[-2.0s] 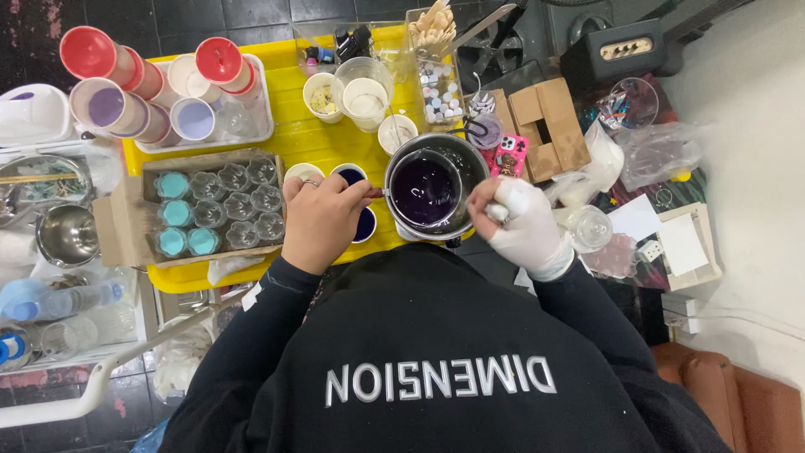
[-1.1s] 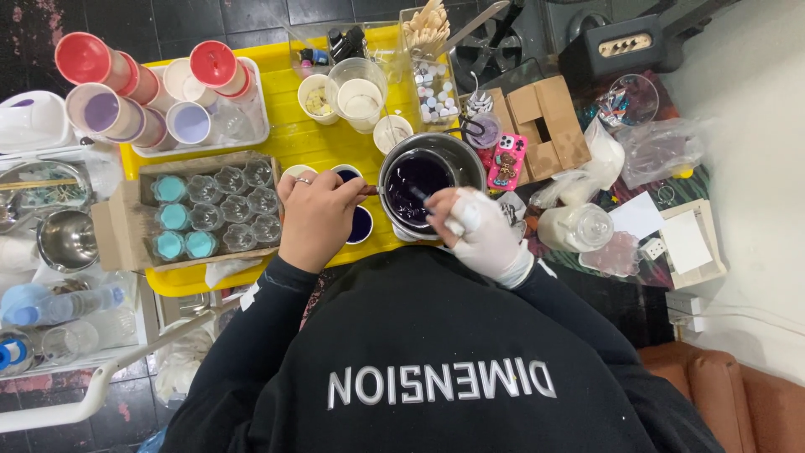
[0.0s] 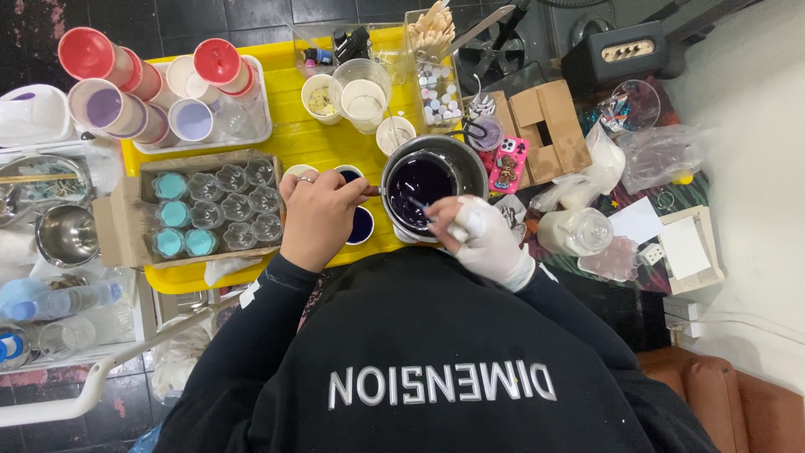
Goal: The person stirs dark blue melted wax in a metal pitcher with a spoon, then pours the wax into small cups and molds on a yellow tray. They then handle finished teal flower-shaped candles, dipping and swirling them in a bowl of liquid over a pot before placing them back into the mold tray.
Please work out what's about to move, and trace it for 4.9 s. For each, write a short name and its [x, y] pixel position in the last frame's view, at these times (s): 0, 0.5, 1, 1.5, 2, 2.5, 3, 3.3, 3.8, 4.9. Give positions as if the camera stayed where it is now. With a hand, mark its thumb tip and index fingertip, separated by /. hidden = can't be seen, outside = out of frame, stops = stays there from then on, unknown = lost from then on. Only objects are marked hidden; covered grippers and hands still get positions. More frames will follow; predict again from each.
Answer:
metal spoon with white handle: [434, 215] [472, 195] [482, 192] [480, 194] [483, 192] [494, 194] [483, 179] [481, 186] [474, 187] [448, 203]
white paper cup: [301, 181] [301, 181] [301, 181] [301, 181] [301, 181] [301, 181] [301, 181] [301, 181] [301, 181] [303, 128]
white paper cup: hidden hidden hidden hidden hidden hidden hidden hidden [309, 230] [309, 173]
left hand: [361, 193]/[367, 185] [358, 192]/[365, 189] [358, 194]/[364, 187] [360, 194]/[365, 185] [358, 194]/[365, 185] [363, 194]/[366, 187] [369, 194]/[370, 178] [347, 191]/[342, 158] [307, 224]/[303, 206] [305, 157]/[306, 153]
right hand: [432, 232]/[442, 227] [472, 195]/[481, 190] [497, 202]/[516, 199] [496, 196]/[517, 186] [504, 186]/[520, 179] [513, 181]/[533, 182] [500, 182]/[517, 174] [497, 187]/[512, 181] [498, 189]/[511, 187] [467, 207]/[478, 206]

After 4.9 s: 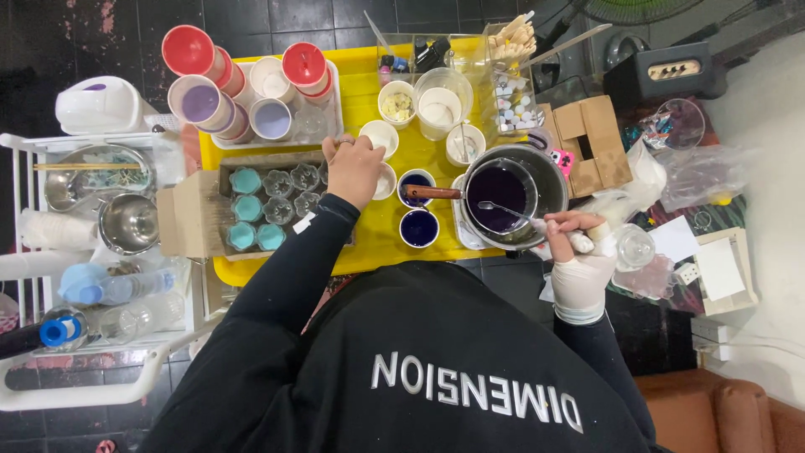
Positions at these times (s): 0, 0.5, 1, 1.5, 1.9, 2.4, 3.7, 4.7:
metal spoon with white handle: [532, 221] [528, 213] [522, 214] [525, 212] [525, 215] [526, 213] [538, 220] [504, 226]
paper cup with lavender wax: [270, 120] [270, 120] [269, 118] [270, 116] [273, 124] [324, 198] [377, 230] hidden
left hand: [376, 166]/[377, 161] [270, 150]/[255, 137] [284, 137]/[279, 137] [278, 130]/[272, 129] [273, 131]/[265, 128] [315, 185]/[303, 185] [368, 224]/[375, 228] [438, 188]/[430, 178]
right hand: [551, 227]/[564, 227] [547, 217]/[560, 217] [539, 219]/[552, 219] [540, 218]/[552, 217] [542, 219]/[552, 218] [542, 217]/[554, 214] [553, 225]/[565, 224] [505, 248]/[510, 242]

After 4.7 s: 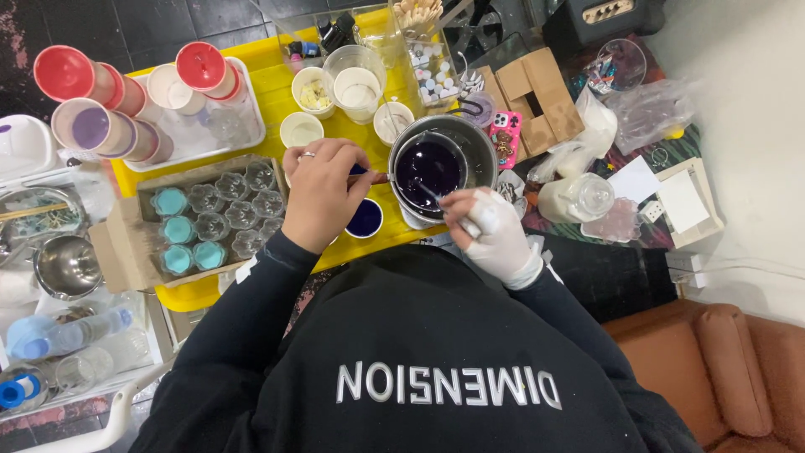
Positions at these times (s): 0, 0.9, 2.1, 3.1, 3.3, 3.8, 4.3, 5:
metal spoon with white handle: [444, 204] [473, 207] [440, 210] [464, 190] stops
left hand: [371, 176]/[361, 168] [379, 191]/[362, 192] [380, 190]/[365, 195] [364, 186]/[355, 180] [365, 181]/[359, 181] [359, 171]/[355, 174] [361, 183]/[356, 188] [358, 183]/[357, 189]
right hand: [450, 226]/[453, 219] [476, 208]/[482, 204] [442, 222]/[454, 222] [469, 202]/[481, 199] [467, 202]/[478, 202] stops

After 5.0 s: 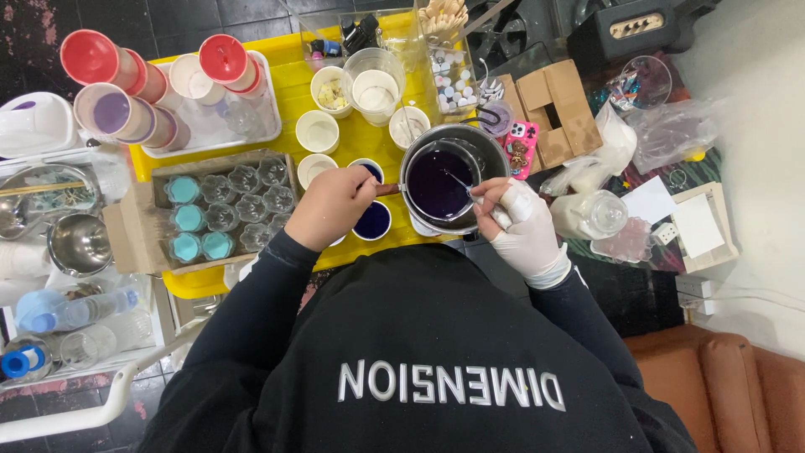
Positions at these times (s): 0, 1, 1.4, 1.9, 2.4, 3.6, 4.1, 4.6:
metal spoon with white handle: [475, 196] [481, 199] [482, 200] [482, 200] [448, 203] [478, 184] [498, 190] [481, 194]
left hand: [373, 183]/[371, 189] [434, 149]/[437, 158] [443, 166]/[450, 165] [442, 185]/[446, 174] [388, 188]/[371, 173] [386, 191]/[382, 187] stops
right hand: [475, 211]/[486, 209] [482, 214]/[491, 212] [483, 216]/[492, 213] [482, 216]/[490, 213] [452, 225]/[462, 222] [491, 195]/[504, 190] [514, 182]/[528, 175] [488, 214]/[505, 214]

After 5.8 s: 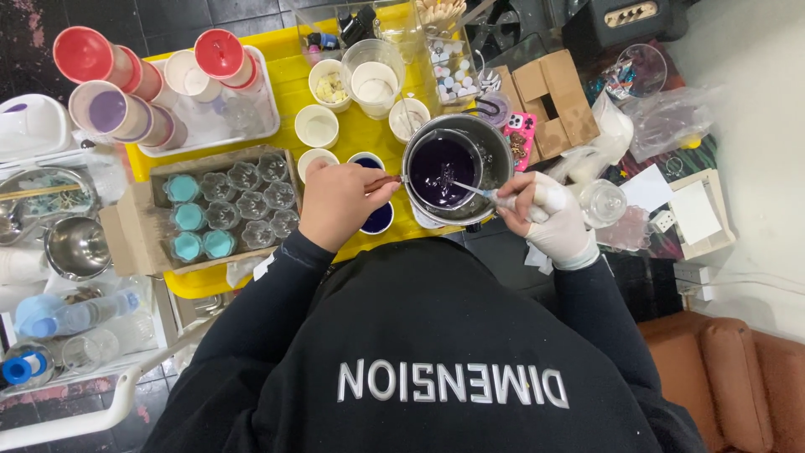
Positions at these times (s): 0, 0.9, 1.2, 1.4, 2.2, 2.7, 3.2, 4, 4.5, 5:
metal spoon with white handle: [488, 195] [489, 181] [511, 174] [527, 164] [490, 191] [505, 188] [491, 179] [492, 173] [521, 162] [490, 175]
right hand: [501, 216]/[527, 219] [504, 168]/[522, 168] [529, 161]/[550, 161] [549, 151]/[574, 153] [501, 213]/[519, 218] [524, 189]/[547, 184] [506, 166]/[527, 169] [507, 163]/[531, 161] [537, 151]/[566, 152] [484, 186]/[493, 180]

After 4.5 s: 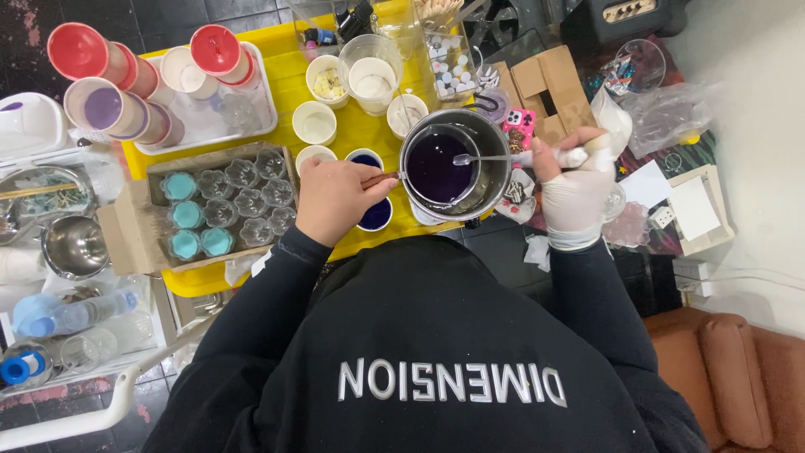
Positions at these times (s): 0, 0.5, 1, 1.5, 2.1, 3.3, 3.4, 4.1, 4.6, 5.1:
metal spoon with white handle: [519, 157] [488, 171] [470, 174] [469, 173] [482, 184] [458, 203] [449, 193] [480, 174] stops
right hand: [535, 146]/[564, 147] [482, 181]/[492, 175] [467, 192]/[474, 193] [468, 189]/[475, 190] [484, 194]/[488, 194] [464, 221]/[467, 216] [453, 211]/[458, 207] [483, 187]/[481, 179] [481, 187]/[482, 186] [482, 184]/[483, 178]

